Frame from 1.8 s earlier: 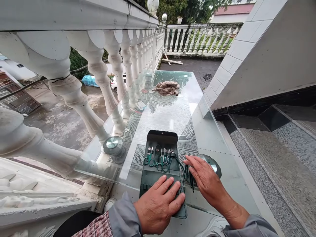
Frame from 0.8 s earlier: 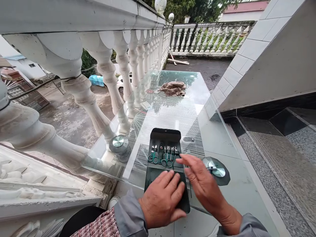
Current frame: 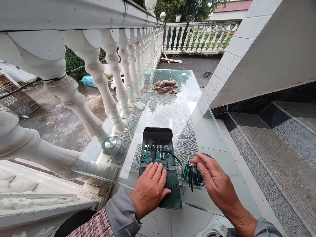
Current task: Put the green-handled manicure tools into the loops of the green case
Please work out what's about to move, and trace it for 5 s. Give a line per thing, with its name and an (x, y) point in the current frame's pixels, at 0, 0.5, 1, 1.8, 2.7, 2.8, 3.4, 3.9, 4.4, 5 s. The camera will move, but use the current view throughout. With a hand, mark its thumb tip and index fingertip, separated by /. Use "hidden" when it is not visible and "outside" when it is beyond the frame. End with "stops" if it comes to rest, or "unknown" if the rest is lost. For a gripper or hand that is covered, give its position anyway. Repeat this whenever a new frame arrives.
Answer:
thin dark green pointed tool: hidden hidden hidden (196, 164) (175, 174) (174, 174) (172, 178) (171, 180) (175, 183) (170, 202)
left hand: (172, 191)/(166, 172) (175, 201)/(173, 177) (179, 210)/(178, 183) (178, 207)/(178, 186) (176, 211)/(178, 202) (175, 206)/(176, 200) (160, 178)/(163, 181) (160, 177)/(162, 180) (168, 190)/(170, 186) (173, 212)/(177, 205)
right hand: (199, 166)/(194, 154) (184, 172)/(177, 162) (213, 160)/(211, 157) (201, 166)/(198, 166) (180, 180)/(175, 174) (178, 179)/(174, 174) (181, 174)/(177, 164) (183, 184)/(176, 179) (189, 197)/(181, 192) (190, 232)/(175, 217)

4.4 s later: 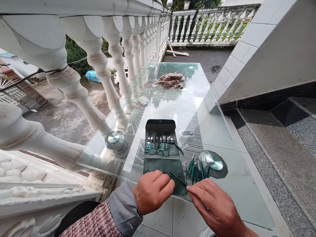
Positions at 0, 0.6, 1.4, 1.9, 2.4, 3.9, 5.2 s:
thin dark green pointed tool: (179, 180) (175, 199) (178, 190) (157, 188) (151, 183) (147, 175) (149, 172)
left hand: (171, 186)/(174, 182) (176, 209)/(181, 202) (175, 210)/(173, 203) outside/(171, 227) (146, 162)/(147, 165) (142, 167)/(148, 168) (141, 166)/(147, 165)
right hand: (194, 195)/(186, 190) (194, 231)/(179, 215) (192, 212)/(177, 202) (171, 211)/(159, 199) (157, 205)/(150, 194) (145, 192)/(144, 183) (172, 184)/(169, 176)

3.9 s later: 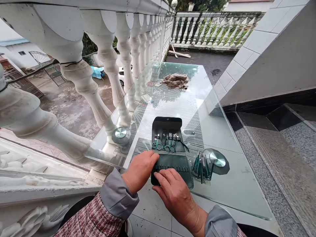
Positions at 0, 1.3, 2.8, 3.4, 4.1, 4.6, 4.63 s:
green-handled nail file: hidden hidden (211, 173) (203, 178) (209, 194) (195, 188) (195, 188)
right hand: (155, 183)/(154, 175) (182, 176)/(180, 168) (212, 172)/(206, 168) (201, 197)/(203, 182) (226, 225)/(212, 206) (218, 223)/(196, 204) (217, 223)/(196, 204)

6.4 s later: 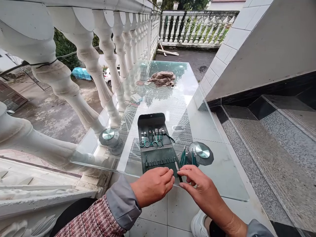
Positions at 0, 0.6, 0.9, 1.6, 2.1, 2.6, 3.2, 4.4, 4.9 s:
green-handled nail file: (179, 172) (178, 166) (177, 164) stops
green-handled flat blade tool: hidden hidden hidden (199, 160) (200, 161) (203, 163) (210, 166) (178, 171) (174, 176)
right hand: (184, 182)/(177, 175) (182, 176)/(179, 167) (182, 176)/(179, 168) (203, 163)/(202, 161) (206, 166)/(204, 163) (217, 168)/(208, 166) (211, 165)/(211, 168) (183, 175)/(177, 172) (180, 178)/(174, 174)

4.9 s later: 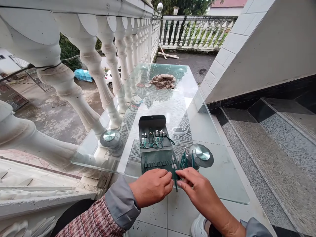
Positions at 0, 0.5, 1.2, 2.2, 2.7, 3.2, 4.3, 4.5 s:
green-handled flat blade tool: (175, 178) (174, 177) (173, 164) (171, 166) stops
slim green-handled pick: hidden hidden hidden (181, 168) (180, 171) (180, 173) (171, 172) (170, 169)
left hand: (171, 187)/(172, 183) (171, 187)/(172, 183) (170, 187)/(171, 185) (169, 187)/(172, 183) (168, 187)/(168, 183) (167, 186)/(168, 184) (167, 187)/(166, 186) (167, 187)/(166, 186)
right hand: (181, 180)/(175, 175) (179, 189)/(172, 179) (179, 177)/(175, 170) (188, 167)/(182, 163) (178, 185)/(178, 171) (185, 187)/(179, 178) (175, 185)/(169, 179) (174, 182)/(169, 175)

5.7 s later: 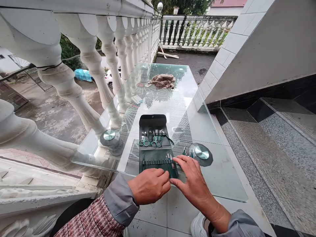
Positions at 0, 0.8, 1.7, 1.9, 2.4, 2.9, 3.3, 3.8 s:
green-handled cuticle pusher: hidden (192, 163) (183, 175) (183, 176) (167, 173) stops
left hand: (167, 186)/(166, 185) (166, 185)/(172, 180) (168, 188)/(171, 182) (167, 189)/(169, 183) (166, 189)/(164, 187) stops
right hand: (174, 175)/(174, 159) (195, 165)/(192, 164) (190, 197)/(179, 189) (195, 200)/(182, 190) (178, 194)/(169, 187) (182, 191)/(171, 188) (180, 193)/(169, 186) (176, 189)/(168, 186)

